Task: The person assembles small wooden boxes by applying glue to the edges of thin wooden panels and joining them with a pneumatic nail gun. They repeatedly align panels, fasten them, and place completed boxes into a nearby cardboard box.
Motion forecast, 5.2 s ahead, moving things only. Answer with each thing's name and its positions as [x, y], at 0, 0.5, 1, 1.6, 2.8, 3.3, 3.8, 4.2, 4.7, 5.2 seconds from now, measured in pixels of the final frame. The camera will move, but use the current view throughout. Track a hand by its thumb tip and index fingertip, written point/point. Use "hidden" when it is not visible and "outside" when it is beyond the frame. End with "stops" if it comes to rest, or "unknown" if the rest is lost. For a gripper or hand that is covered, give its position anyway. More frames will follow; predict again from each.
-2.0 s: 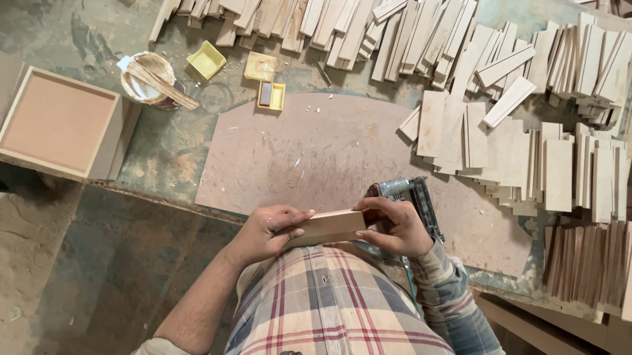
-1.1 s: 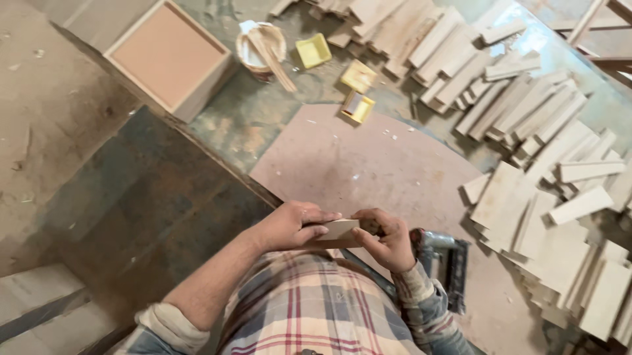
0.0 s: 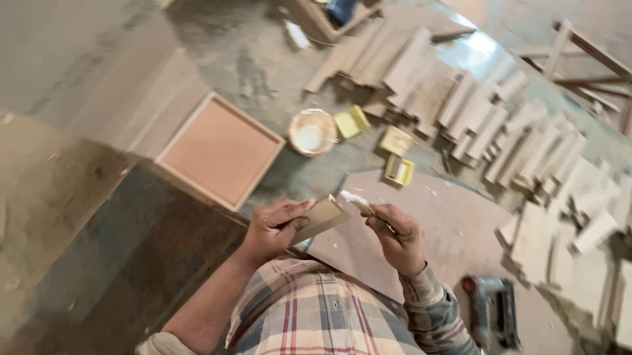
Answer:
long grooved wooden strip: [316, 223] [352, 261] [366, 280] [364, 276] [358, 202] [373, 201] [370, 203] [361, 202] [339, 206] [309, 202]
long grooved wooden strip: [311, 213] [344, 245] [358, 264] [357, 260] [346, 205] [361, 207] [358, 209] [350, 207] [324, 211] [292, 200]
wooden glue stick: [370, 211] [415, 251] [441, 274] [440, 270] [439, 271] [436, 263] [447, 256] [424, 248] [392, 198] [335, 135]
left hand: [307, 222]/[312, 202] [344, 245]/[356, 230] [357, 259]/[368, 243] [354, 254]/[364, 239] [332, 190]/[339, 188] [344, 191]/[358, 190] [343, 192]/[356, 190] [334, 192]/[346, 189] [312, 196]/[319, 191] [305, 199]/[301, 190]
right hand: [372, 222]/[369, 208] [417, 257]/[413, 246] [435, 270]/[431, 260] [436, 271]/[431, 260] [418, 270]/[425, 257] [419, 261]/[421, 258] [427, 253]/[432, 249] [407, 251]/[409, 244] [391, 205]/[388, 191] [336, 185]/[335, 172]

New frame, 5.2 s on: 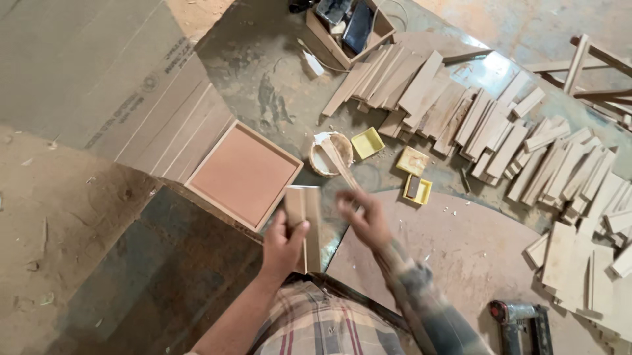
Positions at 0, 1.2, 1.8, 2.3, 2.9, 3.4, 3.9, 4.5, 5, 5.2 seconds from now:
long grooved wooden strip: [312, 227] [420, 284] [411, 283] [411, 283] [403, 284] [401, 287] [403, 294] [461, 307] stops
long grooved wooden strip: [295, 225] [345, 229] [345, 229] [345, 229] [345, 229] [345, 229] [345, 229] [371, 252] [515, 328] [453, 314]
salmon-colored square panel: hidden outside outside [427, 316] [417, 312] [416, 314] [410, 311] [477, 303] [477, 303] [446, 287]
left hand: [308, 223]/[305, 214] [405, 300]/[416, 277] [459, 343]/[451, 303] [374, 281]/[370, 257] [368, 279]/[371, 269] [369, 280]/[372, 274] [366, 288]/[366, 273] [384, 260]/[373, 245] [445, 285]/[439, 266] [413, 280]/[413, 260]
right hand: [339, 208]/[339, 194] outside outside [452, 322]/[447, 304] [436, 313]/[430, 296] [434, 315]/[428, 300] [442, 321]/[447, 305] outside/[521, 350] [502, 351]/[518, 333] [454, 325]/[458, 309]

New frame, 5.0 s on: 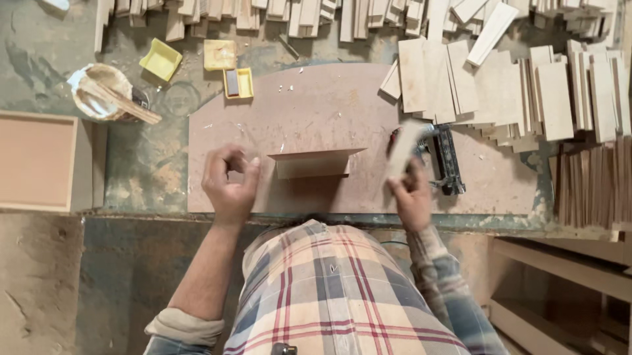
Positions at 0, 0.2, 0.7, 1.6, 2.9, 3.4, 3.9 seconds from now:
long grooved wooden strip: [403, 153] [370, 166] [365, 162] [401, 152] [312, 152] stops
salmon-colored square panel: [315, 156] [315, 152] [314, 149] [316, 144] [281, 157] stops
left hand: [262, 159]/[247, 146] [281, 162]/[272, 145] [277, 154]/[279, 152] [240, 142]/[240, 131] [269, 159]/[270, 150] stops
right hand: [389, 180]/[405, 156] [369, 175]/[372, 159] [364, 174]/[366, 162] [399, 167]/[404, 153] [311, 163]/[287, 153] stops

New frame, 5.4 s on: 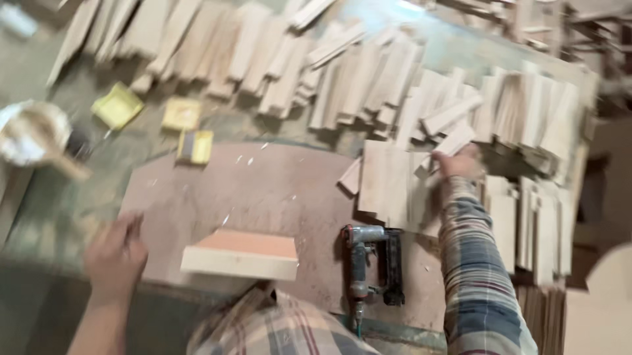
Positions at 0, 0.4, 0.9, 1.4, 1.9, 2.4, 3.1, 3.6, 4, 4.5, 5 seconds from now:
long grooved wooden strip: [255, 252] [255, 252] [255, 252] [255, 252] [255, 252] [255, 252] [255, 252] [255, 252] [251, 266] hidden hidden
long grooved wooden strip: [239, 263] [239, 263] [239, 263] [239, 263] [239, 263] [239, 263] [251, 268] [246, 261] [240, 266] [239, 241] [248, 234]
salmon-colored square panel: [247, 243] [247, 243] [247, 243] [247, 243] [247, 243] hidden hidden hidden [255, 257] [255, 253] [260, 248]
short grooved wooden strip: [450, 146] [410, 245] [335, 292] [316, 289] [320, 266] [306, 273] [304, 273] [302, 263] [297, 279] [263, 257] [268, 254]
short grooved wooden strip: hidden hidden [205, 61] [122, 254] [168, 251] [191, 247] [212, 247] [204, 245] [201, 249] hidden hidden
left hand: [137, 226]/[137, 219] [217, 119]/[208, 110] [190, 70]/[187, 65] [123, 253]/[118, 237] [183, 257]/[178, 240] [208, 263]/[207, 246] [212, 263]/[212, 237] [207, 264]/[212, 243] [210, 269]/[215, 251] [236, 280]/[239, 263] [253, 278]/[259, 272]
right hand: [435, 153]/[469, 144] [428, 222]/[421, 226] [362, 299]/[375, 287] [323, 275]/[325, 267] [300, 260]/[307, 255] [291, 273]/[299, 262] [294, 272]/[295, 266] [296, 269]/[293, 267] [281, 289]/[288, 269] [247, 309]/[266, 292] [268, 326]/[258, 305]

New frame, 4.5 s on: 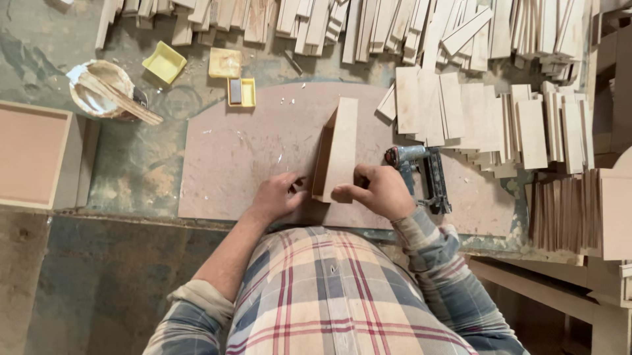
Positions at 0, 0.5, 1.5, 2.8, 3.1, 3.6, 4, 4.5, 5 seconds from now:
long grooved wooden strip: [332, 120] [335, 118] hidden hidden hidden [342, 110] [336, 112] [330, 112] [328, 113]
salmon-colored square panel: [322, 163] [323, 160] hidden [338, 142] [335, 141] [334, 146] stops
short grooved wooden strip: [343, 148] [343, 149] [358, 146] stops
pneumatic nail gun: [420, 176] [420, 176] [420, 176] [420, 176] [422, 173] [417, 218] [404, 226] [404, 225] [399, 224]
left hand: [302, 193]/[303, 180] [312, 198]/[317, 192] [337, 200]/[347, 185] [345, 195]/[346, 186] [344, 193]/[344, 183] [342, 196]/[343, 186] [343, 195]/[344, 188] [345, 197]/[345, 189] [340, 197]/[348, 173]
right hand: [337, 188]/[346, 181] [353, 206]/[348, 182] [359, 198]/[361, 182] [391, 188]/[406, 170] [407, 187]/[431, 165] [437, 211]/[423, 235] [426, 219]/[419, 254] [425, 218]/[417, 251] [418, 218]/[409, 243]

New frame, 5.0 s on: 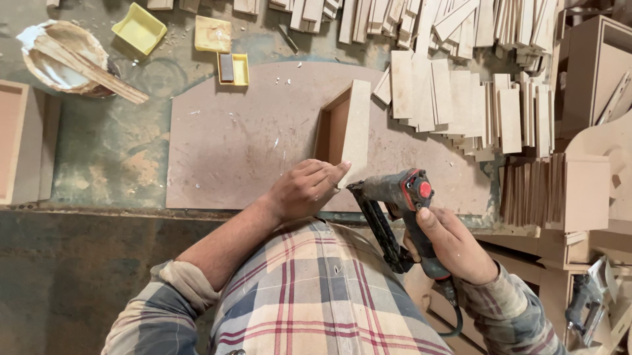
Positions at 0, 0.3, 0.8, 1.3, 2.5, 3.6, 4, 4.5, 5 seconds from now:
salmon-colored square panel: [325, 136] [323, 136] [323, 136] [289, 116] [290, 141] [290, 135] [289, 132] [284, 133] [284, 133]
pneumatic nail gun: [398, 214] [398, 214] [394, 212] [415, 186] [408, 168] [396, 170] [394, 201] [387, 203] [397, 200]
left hand: [336, 188]/[348, 163] [337, 186]/[348, 163] [336, 186]/[350, 160] [312, 179]/[293, 145] [318, 192]/[319, 179] [326, 187]/[317, 186] [328, 185]/[318, 185] [328, 185]/[319, 184] [324, 184]/[322, 180]
right hand: [422, 209]/[409, 232] [422, 208]/[407, 226] [419, 202]/[406, 228] [426, 179]/[419, 184] [335, 190]/[321, 169] [388, 174]/[396, 175] [409, 195]/[401, 216] [404, 200]/[403, 231] [417, 196]/[405, 216]

